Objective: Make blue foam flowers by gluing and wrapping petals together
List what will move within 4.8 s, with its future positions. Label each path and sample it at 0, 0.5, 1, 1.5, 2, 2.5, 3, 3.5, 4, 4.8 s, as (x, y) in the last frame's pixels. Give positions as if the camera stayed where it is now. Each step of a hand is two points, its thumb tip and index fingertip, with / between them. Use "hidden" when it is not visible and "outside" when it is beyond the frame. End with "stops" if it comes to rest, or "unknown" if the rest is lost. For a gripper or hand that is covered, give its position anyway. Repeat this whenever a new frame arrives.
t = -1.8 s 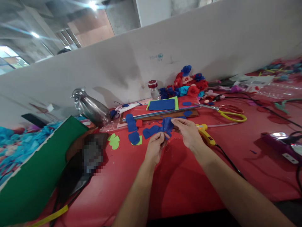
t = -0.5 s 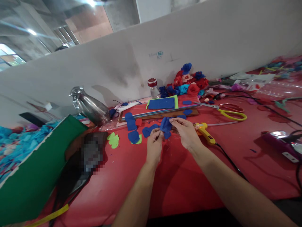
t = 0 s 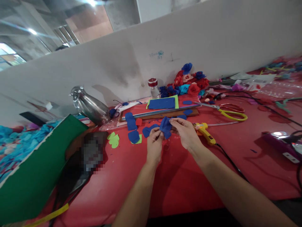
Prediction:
right hand: (169, 120)/(169, 122) (169, 120)/(170, 123) (167, 124)/(169, 122) (165, 127)/(168, 122) (166, 126)/(169, 120) (165, 128)/(168, 120) (166, 128)/(169, 121) (165, 128)/(168, 122) (166, 125)/(167, 123) (165, 126)/(169, 129)

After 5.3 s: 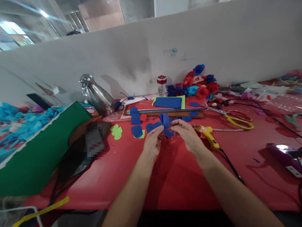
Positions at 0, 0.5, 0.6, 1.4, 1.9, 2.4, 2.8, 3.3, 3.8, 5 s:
blue foam petal bud on a thin stem: (166, 122) (164, 121) (164, 121) (163, 122) (163, 123) (160, 123) (159, 123) (162, 121) (161, 122) (158, 123)
right hand: (170, 127)/(171, 125) (165, 129)/(167, 130) (166, 128)/(168, 131) (167, 129)/(169, 131) (168, 130)/(171, 133) (164, 130)/(166, 132) (164, 131)/(164, 132) (165, 129)/(165, 132) (164, 129)/(165, 132) (162, 131)/(164, 137)

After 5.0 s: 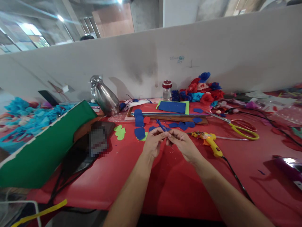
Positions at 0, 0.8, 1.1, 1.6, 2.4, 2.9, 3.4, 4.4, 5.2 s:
left hand: (169, 133)/(163, 134) (168, 132)/(164, 133) (169, 133)/(167, 130) (172, 135)/(164, 136) (171, 134)/(169, 132) (170, 136)/(164, 135) (170, 134)/(167, 134) (170, 136)/(162, 136) (170, 134)/(166, 136)

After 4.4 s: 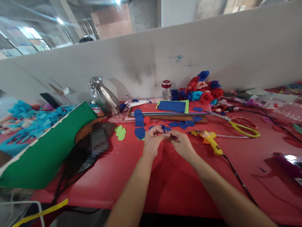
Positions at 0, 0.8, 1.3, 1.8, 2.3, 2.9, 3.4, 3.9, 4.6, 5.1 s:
left hand: (170, 135)/(162, 136) (170, 133)/(166, 135) (169, 132)/(167, 134) (167, 132)/(167, 132) (166, 131)/(167, 129) (168, 132)/(167, 132) (168, 132)/(168, 133) (167, 131)/(170, 132) (169, 132)/(168, 132) (166, 129)/(167, 129)

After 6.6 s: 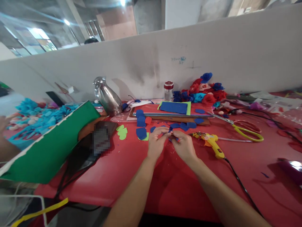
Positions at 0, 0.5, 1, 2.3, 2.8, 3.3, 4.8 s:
blue foam petal bud on a thin stem: (170, 130) (144, 128) hidden (153, 126) (158, 129) (161, 130) (159, 135)
blue foam petal: (141, 133) (142, 133) (143, 134) (166, 132) (169, 136) (167, 135) (163, 143)
yellow hot glue gun: (213, 141) (213, 141) (213, 141) (213, 141) (213, 141) (213, 141) (190, 149)
left hand: (171, 133)/(171, 134) (149, 123)/(147, 129) (139, 132)/(137, 132) (165, 130)/(160, 130) (169, 134)/(166, 127) (170, 135)/(166, 135) (161, 141)/(159, 141)
right hand: (171, 136)/(166, 138) (169, 140)/(165, 142) (167, 139)/(169, 146) (169, 135)/(169, 136) (170, 132)/(170, 132) (180, 130)/(177, 129) (184, 151)/(190, 158)

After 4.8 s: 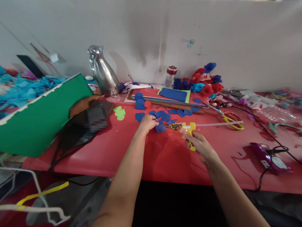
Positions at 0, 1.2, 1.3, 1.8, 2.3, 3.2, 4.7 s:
blue foam petal bud on a thin stem: (157, 119) (156, 120) (157, 120) (155, 120) (156, 117) (174, 109) (174, 111)
blue foam petal: (160, 127) (159, 126) (159, 126) (159, 126) (164, 119) (178, 110) (179, 110)
yellow hot glue gun: (188, 131) (178, 131) (178, 131) (190, 128) (205, 124) (213, 123) (213, 123)
left hand: (158, 125)/(157, 124) (156, 127)/(156, 125) (156, 127)/(156, 125) (156, 127)/(156, 124) (160, 120)/(161, 120) (173, 115)/(173, 121) (176, 118)/(172, 120)
right hand: (182, 132)/(186, 139) (173, 135)/(173, 136) (174, 135)/(174, 136) (183, 131)/(185, 137) (202, 124)/(204, 124) (183, 107)/(181, 110) (184, 106)/(180, 110)

